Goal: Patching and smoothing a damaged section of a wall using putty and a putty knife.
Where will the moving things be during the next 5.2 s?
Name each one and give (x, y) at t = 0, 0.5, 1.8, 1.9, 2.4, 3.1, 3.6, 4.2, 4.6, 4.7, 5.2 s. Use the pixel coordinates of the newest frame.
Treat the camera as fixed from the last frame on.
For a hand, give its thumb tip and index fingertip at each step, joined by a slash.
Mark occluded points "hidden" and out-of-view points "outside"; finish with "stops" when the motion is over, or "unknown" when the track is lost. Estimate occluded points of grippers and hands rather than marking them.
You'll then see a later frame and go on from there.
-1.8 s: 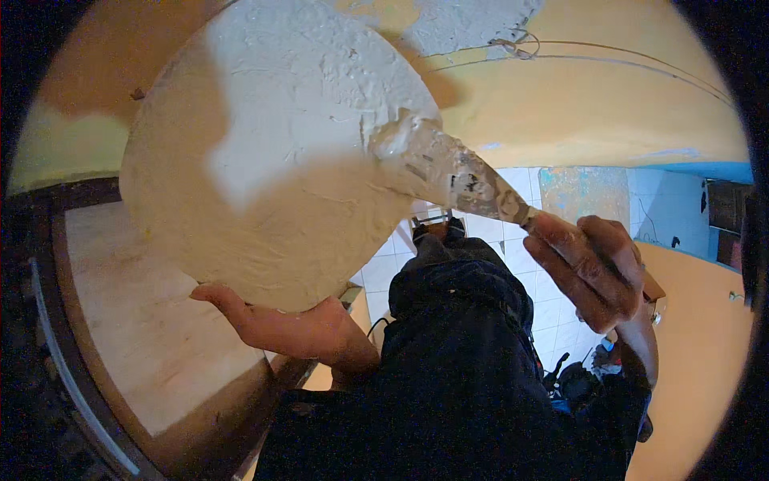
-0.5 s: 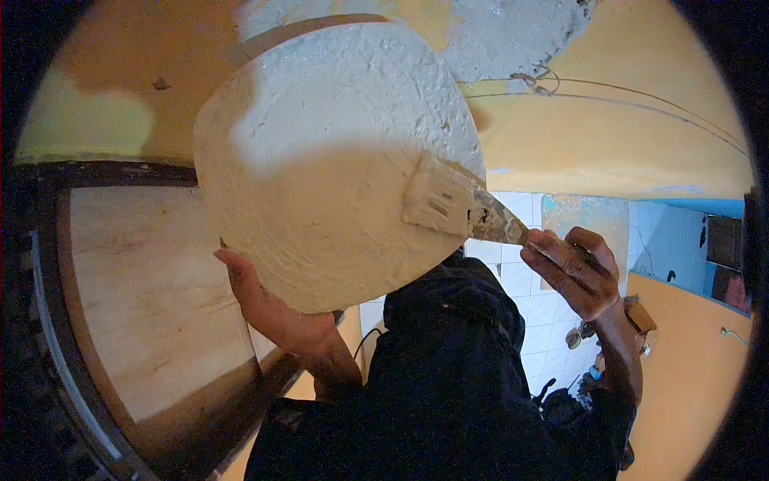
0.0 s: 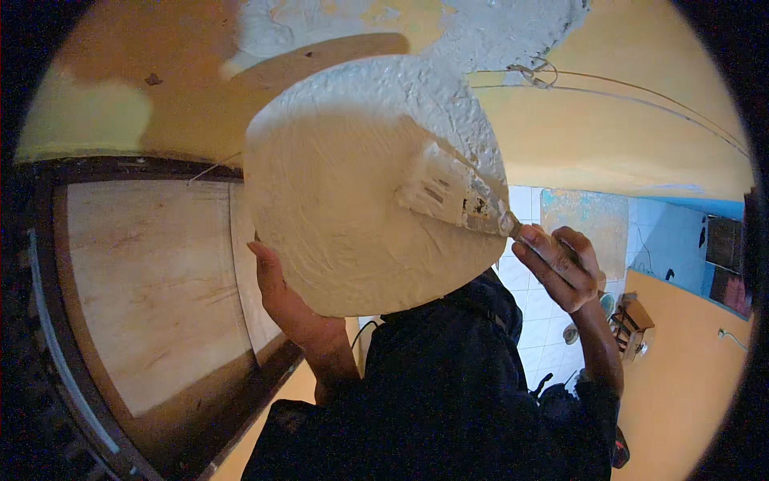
white putty-coated plate: (373, 186) (380, 210) (344, 168) (342, 164) (326, 179) (321, 182) (323, 190) (322, 189) (320, 190) (317, 189) (313, 191)
putty knife with green handle: (476, 207) (474, 203) (530, 193) (545, 180) (529, 109) (537, 99) (539, 94) (548, 94) (540, 124) (527, 133) (504, 111)
left hand: (252, 251)/(279, 215) (295, 245)/(314, 224) (282, 206)/(299, 183) (277, 207)/(294, 183) (274, 223)/(283, 200) (270, 225)/(280, 200) (271, 230)/(279, 209) (265, 229)/(278, 203) (265, 230)/(276, 205) (263, 228)/(274, 205) (258, 229)/(270, 203)
right hand: (530, 245)/(520, 244) (506, 244)/(507, 241) (550, 236)/(553, 230) (555, 219)/(562, 209) (549, 147)/(555, 130) (566, 131)/(567, 115) (563, 117)/(566, 101) (574, 114)/(577, 98) (554, 159)/(555, 146) (534, 169)/(530, 158) (506, 147)/(511, 131)

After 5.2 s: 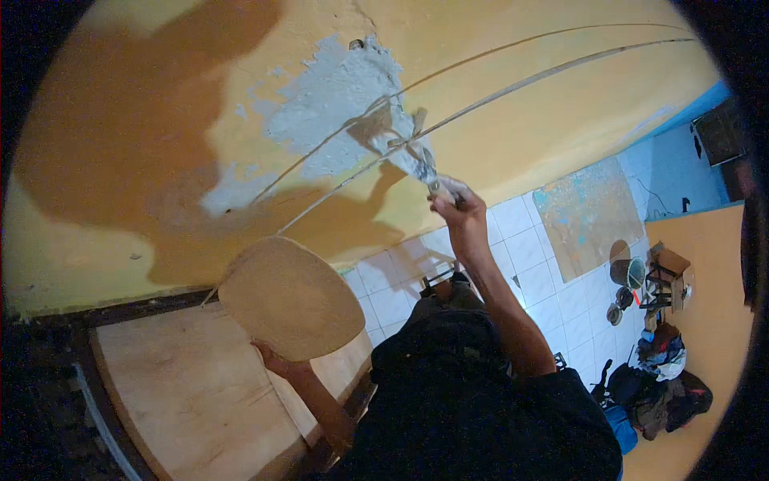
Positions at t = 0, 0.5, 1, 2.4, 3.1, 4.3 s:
white putty-coated plate: (291, 298) (295, 300) (289, 292) (271, 294) (274, 294) (278, 289)
putty knife with green handle: (419, 165) (401, 84) (438, 148) (404, 152) (402, 171) (409, 148)
right hand: (435, 200)/(436, 180) (438, 124)/(440, 103) (455, 181)/(454, 168) (421, 176)/(417, 179) (413, 193)/(408, 200) (430, 178)/(429, 188)

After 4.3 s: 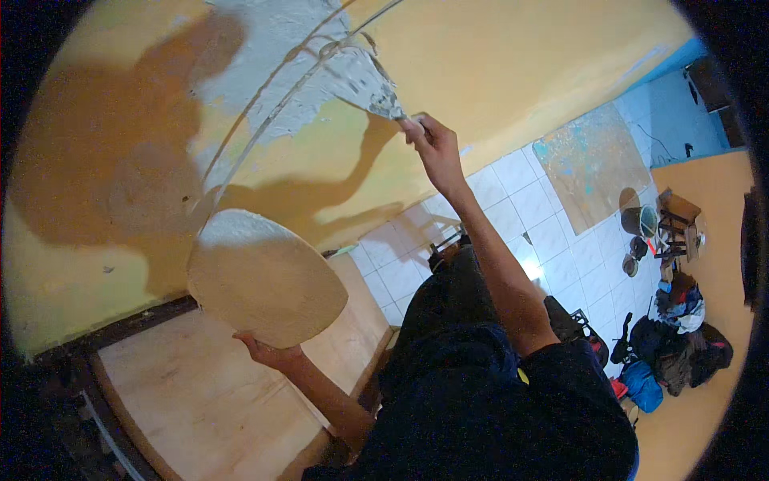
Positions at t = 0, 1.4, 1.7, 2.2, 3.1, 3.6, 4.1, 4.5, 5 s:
white putty-coated plate: (264, 278) (272, 277) (274, 277) (285, 275) (282, 271) (280, 274) (289, 277) (290, 276) (295, 275)
putty knife with green handle: (380, 97) (354, 133) (339, 165) (339, 137) (349, 127) (344, 134) (311, 115) (337, 124) (340, 128)
left hand: (235, 336)/(238, 307) (243, 334)/(247, 305) (244, 334)/(248, 307) (252, 334)/(254, 306) (248, 331)/(253, 304) (245, 331)/(251, 303) (253, 331)/(257, 306) stops
right hand: (408, 126)/(411, 139) (352, 161)/(347, 190) (338, 197)/(344, 215) (347, 172)/(356, 163) (357, 163)/(367, 161) (345, 163)/(350, 175) (317, 160)/(329, 154) (340, 161)/(349, 167) (349, 161)/(356, 175)

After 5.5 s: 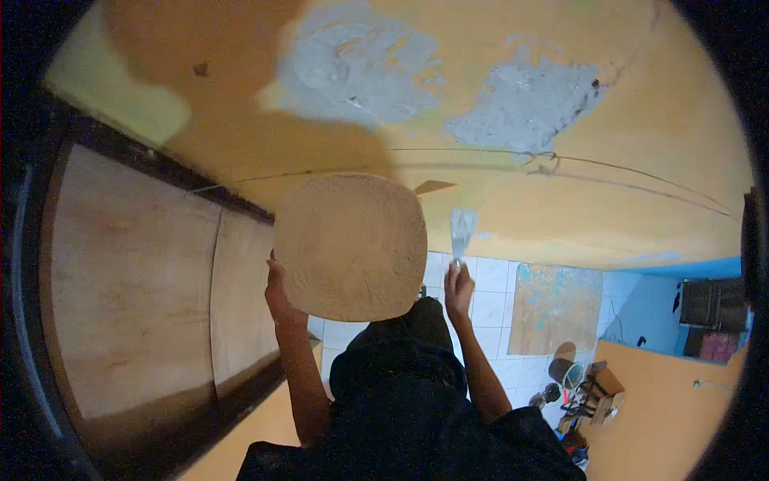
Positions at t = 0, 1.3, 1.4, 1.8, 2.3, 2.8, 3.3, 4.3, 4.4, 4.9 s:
white putty-coated plate: (351, 247) (393, 238) (394, 235) (371, 248) (321, 207) (320, 204) (321, 208) (315, 214) stops
putty knife with green handle: (460, 243) (546, 289) (516, 287) (505, 270) (478, 160) (484, 141) (474, 142) (511, 165) (476, 163) (520, 174)
left hand: (268, 261)/(286, 242) (289, 249)/(314, 226) (288, 243)/(315, 222) (280, 258)/(303, 237) (242, 240)/(261, 220) (254, 227)/(274, 210) stops
right hand: (455, 264)/(453, 274) (545, 334)/(559, 320) (521, 334)/(541, 316) (504, 316)/(512, 307) (506, 197)/(515, 182) (513, 167)/(520, 154) (508, 168)/(512, 154) (535, 195)/(539, 184) (504, 188)/(508, 178) (541, 205)/(549, 196)

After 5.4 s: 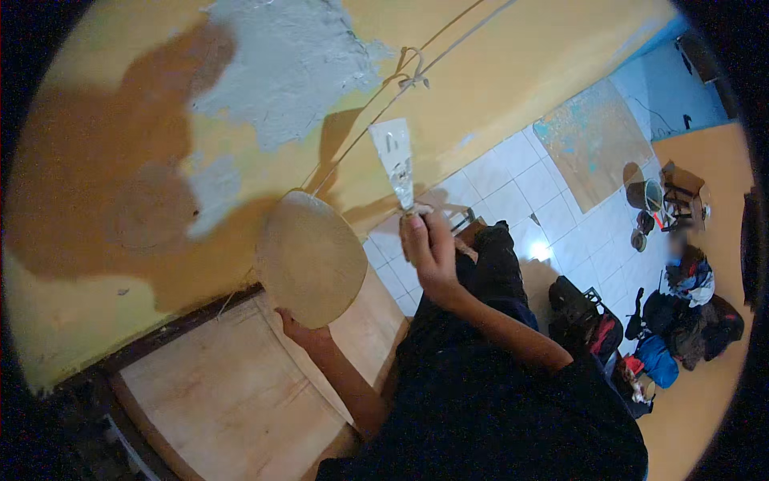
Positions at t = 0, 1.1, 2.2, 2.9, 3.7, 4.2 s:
putty knife with green handle: (400, 178) (336, 138) (334, 122) (386, 46) (441, 16) outside
right hand: (414, 216)/(404, 224) (326, 179)/(320, 188) (324, 164)/(322, 176) (454, 42)/(441, 29) (494, 11)/(490, 5) outside

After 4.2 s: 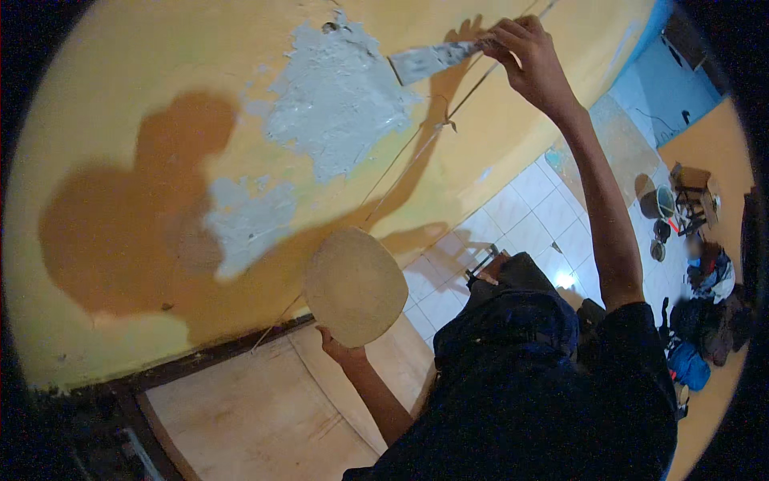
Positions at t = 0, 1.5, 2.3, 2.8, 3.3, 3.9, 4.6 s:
putty knife with green handle: (445, 55) (437, 26) (395, 38) outside outside (388, 24) (402, 63)
right hand: (483, 49)/(473, 38) (491, 20)/(479, 10) (455, 18)/(442, 5) outside outside (464, 3)/outside (456, 89)/(452, 75)

